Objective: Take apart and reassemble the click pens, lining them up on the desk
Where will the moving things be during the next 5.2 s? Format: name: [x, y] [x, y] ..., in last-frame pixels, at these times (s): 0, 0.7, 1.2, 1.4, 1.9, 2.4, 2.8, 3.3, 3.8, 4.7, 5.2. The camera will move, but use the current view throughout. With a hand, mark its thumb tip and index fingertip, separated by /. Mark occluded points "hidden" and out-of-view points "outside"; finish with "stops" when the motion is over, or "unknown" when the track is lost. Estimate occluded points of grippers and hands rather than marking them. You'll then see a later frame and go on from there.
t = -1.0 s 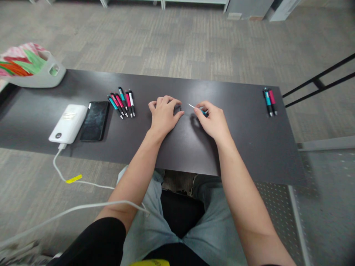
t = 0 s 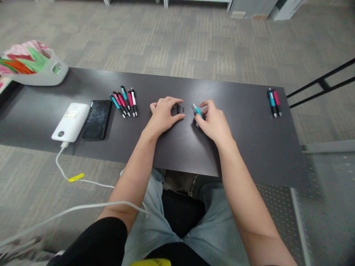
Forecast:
teal click pen (barrel): [199, 113] [195, 115] [196, 124] [203, 130] [206, 121] [205, 112] [202, 111] [200, 112] [198, 110] [197, 111] [212, 112]
white ink refill: [195, 106] [191, 106] [191, 112] [190, 113] [190, 117] [186, 114] [186, 113] stops
left hand: [181, 115]/[184, 103] [189, 116]/[193, 110] [189, 118]/[190, 109] [189, 117]/[190, 110] [190, 119]/[192, 113] [184, 119]/[190, 109] [185, 119]/[189, 108] [184, 116]/[190, 106] [175, 99]/[176, 94] [174, 96]/[169, 96] [192, 119]/[187, 119]
right hand: [194, 116]/[197, 108] [192, 122]/[191, 111] [198, 132]/[193, 122] [207, 139]/[203, 131] [206, 129]/[209, 125] [207, 114]/[204, 114] [202, 112]/[202, 112] [197, 111]/[197, 111] [196, 113]/[193, 111] [197, 117]/[193, 107] [207, 118]/[212, 118]

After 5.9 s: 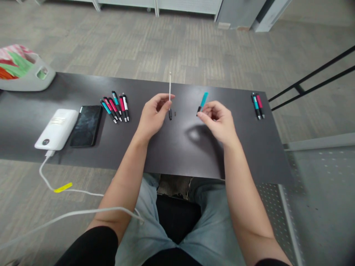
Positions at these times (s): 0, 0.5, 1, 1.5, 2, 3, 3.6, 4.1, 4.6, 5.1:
teal click pen (barrel): [203, 102] [184, 113] [183, 113] [183, 113] [184, 112] [189, 108] [186, 113] [186, 113] [186, 113] [187, 110]
white ink refill: [170, 89] [169, 94] [174, 100] [174, 102] [175, 101] [184, 94] [176, 102] [176, 104] [176, 103] [181, 99]
small pen spring: [175, 114] [175, 114] [175, 114] [175, 114] [175, 114] hidden [171, 95] [170, 97] [172, 98] [180, 95]
left hand: [173, 98]/[173, 97] [181, 104]/[178, 103] [180, 96]/[174, 98] [176, 98]/[170, 101] [182, 97]/[174, 102] [177, 118]/[178, 116] [170, 93]/[165, 92] [170, 94]/[164, 91] [171, 96]/[166, 93] [176, 110]/[177, 100]
right hand: [193, 111]/[199, 111] [184, 123]/[190, 120] [185, 123]/[189, 120] [184, 121]/[181, 117] [180, 119]/[183, 118] [182, 116]/[187, 113] [184, 119]/[186, 119] stops

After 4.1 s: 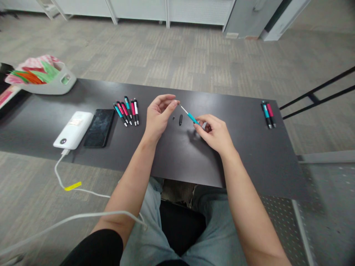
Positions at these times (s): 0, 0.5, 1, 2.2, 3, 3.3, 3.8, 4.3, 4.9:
teal click pen (barrel): [194, 120] [193, 119] [195, 116] [193, 120] [196, 117] [200, 115] [201, 119] [198, 119] [200, 122]
black pen grip section: [180, 120] [180, 120] [180, 120] [174, 102] [185, 110] [187, 112] [189, 114] [191, 116] [192, 118]
small pen spring: [179, 103] [181, 105] [188, 102] [181, 108] hidden hidden hidden hidden hidden
left hand: [179, 101]/[173, 98] [180, 103]/[175, 99] [184, 117]/[185, 107] [173, 95]/[168, 95] [189, 110]/[182, 105] [191, 112]/[184, 109] [194, 114]/[184, 112] [195, 116]/[184, 114] [196, 117]/[185, 115]
right hand: [194, 126]/[193, 125] [192, 125]/[192, 125] [193, 125]/[193, 123] [190, 127]/[192, 127] [195, 121]/[195, 120] [196, 119]/[198, 112] [194, 120]/[198, 118] [194, 120]/[196, 122] [191, 122]/[195, 121]

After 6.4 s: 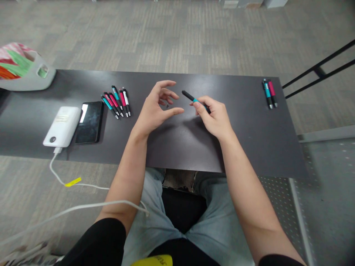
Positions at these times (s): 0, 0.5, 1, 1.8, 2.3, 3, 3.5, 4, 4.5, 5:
teal click pen (barrel): [197, 103] [197, 105] [195, 106] [191, 106] [194, 108] [192, 108] [196, 107] [198, 100] [210, 100] [239, 109]
black pen grip section: [187, 95] [185, 99] [183, 101] [183, 104] [182, 103] [184, 104] [185, 103] [185, 98] [201, 110] [237, 120]
silver pen tip cone: [168, 106] [174, 96] [177, 99] [179, 102] [177, 102] [180, 102] [180, 101] [178, 98] [195, 117] [235, 127]
left hand: [186, 111]/[176, 91] [180, 100]/[174, 98] [187, 99]/[175, 100] [186, 97]/[175, 105] [184, 94]/[174, 106] [185, 97]/[178, 105] [188, 94]/[177, 103] [184, 93]/[177, 100] [187, 103]/[180, 102] [182, 108]/[180, 108]
right hand: [188, 103]/[190, 108] [188, 107]/[190, 105] [188, 107]/[191, 107] [189, 104]/[190, 111] [186, 108]/[189, 109] [187, 104]/[188, 115] [187, 106]/[191, 110] [196, 100]/[204, 96] [212, 85]/[217, 77] [233, 95]/[235, 99]

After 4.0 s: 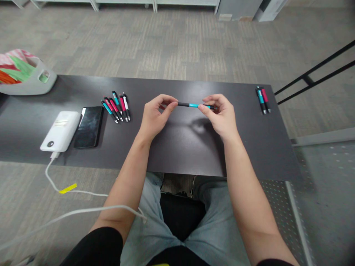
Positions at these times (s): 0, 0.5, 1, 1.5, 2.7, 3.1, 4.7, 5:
teal click pen (barrel): [196, 106] [206, 106] [234, 115] [242, 118] [259, 99] stops
black pen grip section: [184, 104] [198, 116] [232, 125] [239, 128] [262, 107] stops
silver pen tip cone: [177, 103] [193, 122] [232, 132] [238, 133] hidden hidden [262, 113] [262, 113]
left hand: [183, 99]/[176, 105] [186, 108]/[179, 107] [181, 113]/[178, 113] [183, 114]/[179, 115] [180, 116]/[178, 116] [180, 115]/[178, 116] unknown
right hand: [193, 105]/[201, 102] [209, 91]/[213, 84] [229, 101]/[230, 104] [231, 125]/[246, 127] [259, 113]/[262, 112] [261, 113]/[265, 112] [177, 114]/[177, 113] [118, 94]/[118, 91]

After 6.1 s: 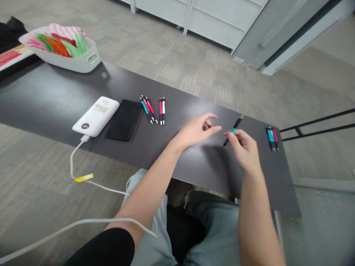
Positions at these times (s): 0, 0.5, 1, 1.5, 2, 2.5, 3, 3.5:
teal click pen with black grip: [234, 130] [232, 139] [226, 130] [225, 129] [223, 129] [223, 129] stops
left hand: [221, 128]/[219, 121] [241, 115]/[239, 124] [230, 107]/[223, 122] [228, 108]/[224, 118] [224, 107]/[220, 116] [218, 103]/[215, 111] [194, 120]/[198, 119] [206, 123]/[204, 116]
right hand: [221, 130]/[224, 136] [232, 132]/[222, 146] [225, 127]/[214, 135] [225, 127]/[216, 132] [222, 127]/[216, 131] [216, 127]/[216, 128] [220, 125]/[218, 129] [225, 123]/[217, 130]

